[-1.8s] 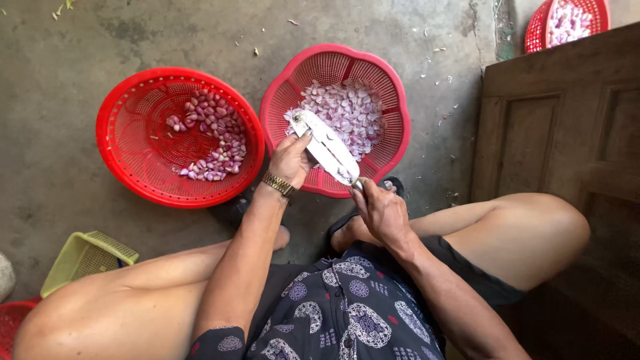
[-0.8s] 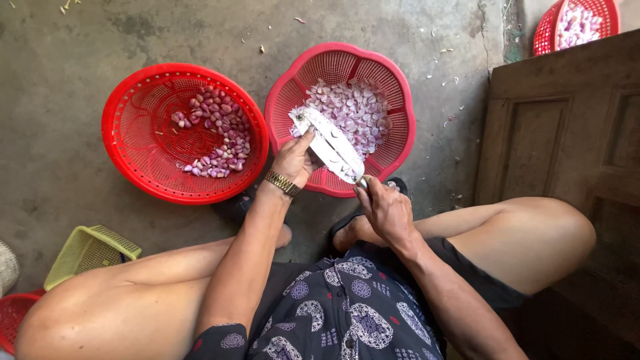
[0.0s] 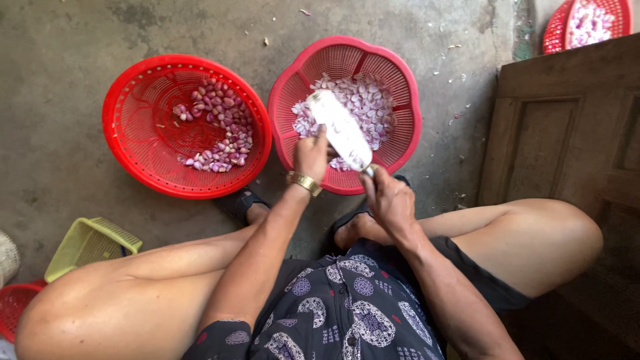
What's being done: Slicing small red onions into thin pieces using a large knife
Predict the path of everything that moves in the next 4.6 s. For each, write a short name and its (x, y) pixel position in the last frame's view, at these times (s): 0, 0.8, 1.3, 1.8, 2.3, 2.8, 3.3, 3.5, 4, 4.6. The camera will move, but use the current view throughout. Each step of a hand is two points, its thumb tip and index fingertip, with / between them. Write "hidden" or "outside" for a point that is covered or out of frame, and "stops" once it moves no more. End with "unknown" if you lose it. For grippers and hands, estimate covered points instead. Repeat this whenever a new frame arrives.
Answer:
left hand: (322, 125)/(333, 148) (246, 146)/(242, 144) (252, 114)/(255, 118) (327, 127)/(332, 136) (315, 124)/(321, 136) (322, 123)/(328, 134) (243, 135)/(239, 130) (247, 149)/(246, 143) (251, 150)/(243, 149) (251, 115)/(253, 116)

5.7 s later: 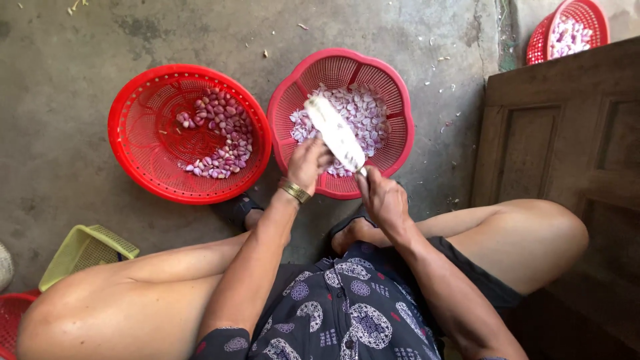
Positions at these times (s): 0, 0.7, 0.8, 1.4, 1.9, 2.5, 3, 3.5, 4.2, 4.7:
large slicing knife: (338, 136) (334, 142) (331, 149) (332, 147) (344, 132) (339, 136) (343, 133) (328, 151) (331, 149) (352, 123)
left hand: (322, 130)/(330, 140) (321, 131)/(323, 137) (319, 134)/(322, 134) (319, 128)/(325, 135) (262, 120)/(261, 117) (228, 142)/(229, 142) (298, 123)/(302, 129) (300, 122)/(311, 128) (321, 130)/(322, 133) (335, 150)/(337, 141)
right hand: (358, 179)/(364, 175) (357, 186)/(364, 181) (355, 194)/(360, 187) (358, 191)/(362, 181) (362, 176)/(368, 176) (357, 178)/(365, 182) (363, 179)/(369, 174) (353, 191)/(360, 184) (355, 192)/(361, 184) (368, 171)/(375, 163)

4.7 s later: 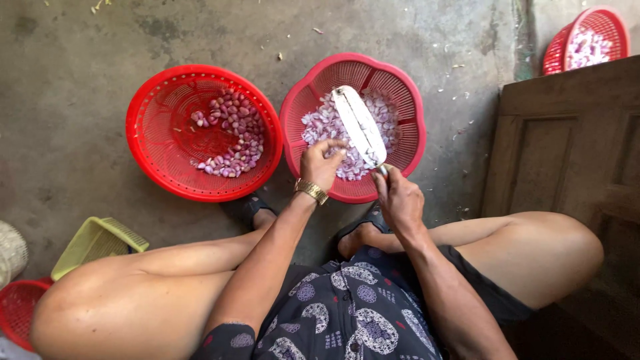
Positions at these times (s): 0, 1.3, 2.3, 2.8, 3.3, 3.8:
large slicing knife: (362, 128) (351, 137) (343, 149) (343, 146) (344, 148) (354, 133)
left hand: (344, 155)/(346, 145) (310, 126)/(315, 130) (323, 130)/(325, 140) (323, 131)/(329, 142) (335, 137)/(332, 138) (339, 145)/(339, 149)
right hand: (376, 176)/(384, 169) (369, 183)/(378, 174) (363, 194)/(370, 190) (365, 190)/(372, 184) (366, 192)/(372, 185) (368, 179)/(377, 176)

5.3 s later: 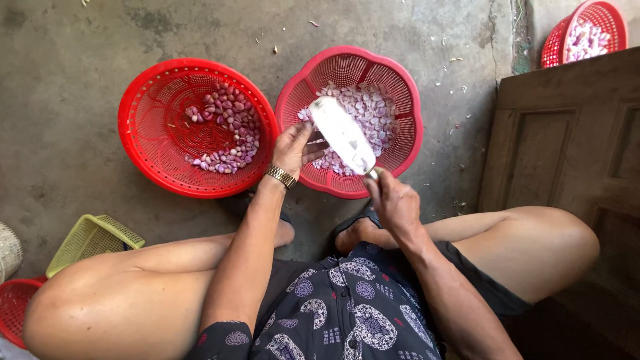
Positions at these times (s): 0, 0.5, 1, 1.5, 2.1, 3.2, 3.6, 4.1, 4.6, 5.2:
large slicing knife: (345, 137) (338, 144) (345, 136) (342, 138) (338, 143) (338, 145) (339, 146) (350, 132) (345, 144) (358, 124)
left hand: (311, 122)/(312, 125) (317, 125)/(321, 136) (330, 129)/(335, 136) (327, 126)/(331, 134) (321, 130)/(318, 148) (323, 128)/(320, 141) (322, 127)/(320, 128) (345, 137)/(343, 151) (335, 128)/(336, 132) (296, 126)/(305, 120)
right hand: (366, 182)/(375, 172) (361, 189)/(368, 182) (365, 180)/(371, 176) (364, 182)/(370, 178) (363, 189)/(368, 184) (362, 189)/(370, 183) (363, 190)/(371, 186) (369, 179)/(376, 174) (366, 190)/(372, 185) (374, 170)/(383, 165)

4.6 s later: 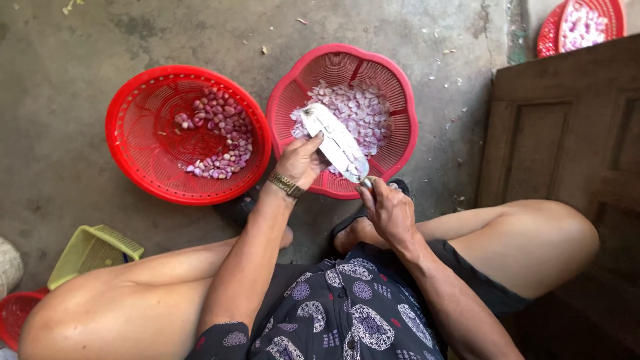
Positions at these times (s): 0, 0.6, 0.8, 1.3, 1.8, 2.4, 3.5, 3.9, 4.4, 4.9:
large slicing knife: (337, 144) (349, 123) (345, 124) (339, 130) (330, 134) (338, 130) (331, 143) (332, 145) (338, 131) (349, 122)
left hand: (325, 130)/(328, 133) (286, 129)/(295, 122) (229, 146)/(225, 145) (229, 161)/(223, 157) (274, 119)/(276, 117) (329, 139)/(338, 145) (313, 128)/(318, 140) (317, 132)/(320, 137) (337, 138)/(337, 142) (222, 140)/(218, 139)
right hand: (361, 190)/(367, 185) (368, 170)/(377, 163) (365, 171)/(372, 164) (362, 174)/(368, 168) (355, 178)/(362, 170) (360, 175)/(366, 168) (357, 186)/(364, 181) (357, 189)/(364, 185) (363, 178)/(368, 173) (367, 170)/(375, 171)

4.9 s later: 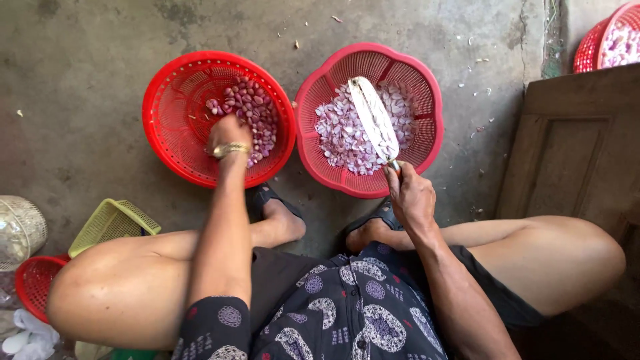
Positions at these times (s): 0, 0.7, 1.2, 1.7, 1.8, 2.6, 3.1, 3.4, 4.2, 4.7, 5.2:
large slicing knife: (375, 121) (362, 127) (362, 124) (366, 126) (347, 151) (351, 144) (365, 123) (365, 122) (352, 142) (355, 142) (372, 123)
left hand: (247, 128)/(243, 127) (254, 149)/(247, 141) (247, 111)/(252, 111) (310, 112)/(327, 123) (306, 114)/(319, 120) (329, 111)/(339, 124) (359, 132)/(367, 145) (356, 131)/(358, 137) (340, 120)/(342, 132) (349, 128)/(348, 130) (349, 145)/(353, 135)
right hand: (388, 170)/(396, 172) (379, 172)/(388, 177) (377, 171)/(388, 179) (382, 177)/(390, 175) (370, 192)/(378, 183) (370, 189)/(378, 185) (380, 170)/(390, 171) (379, 174)/(387, 177) (373, 188)/(381, 185) (375, 189)/(382, 184) (386, 170)/(393, 171)

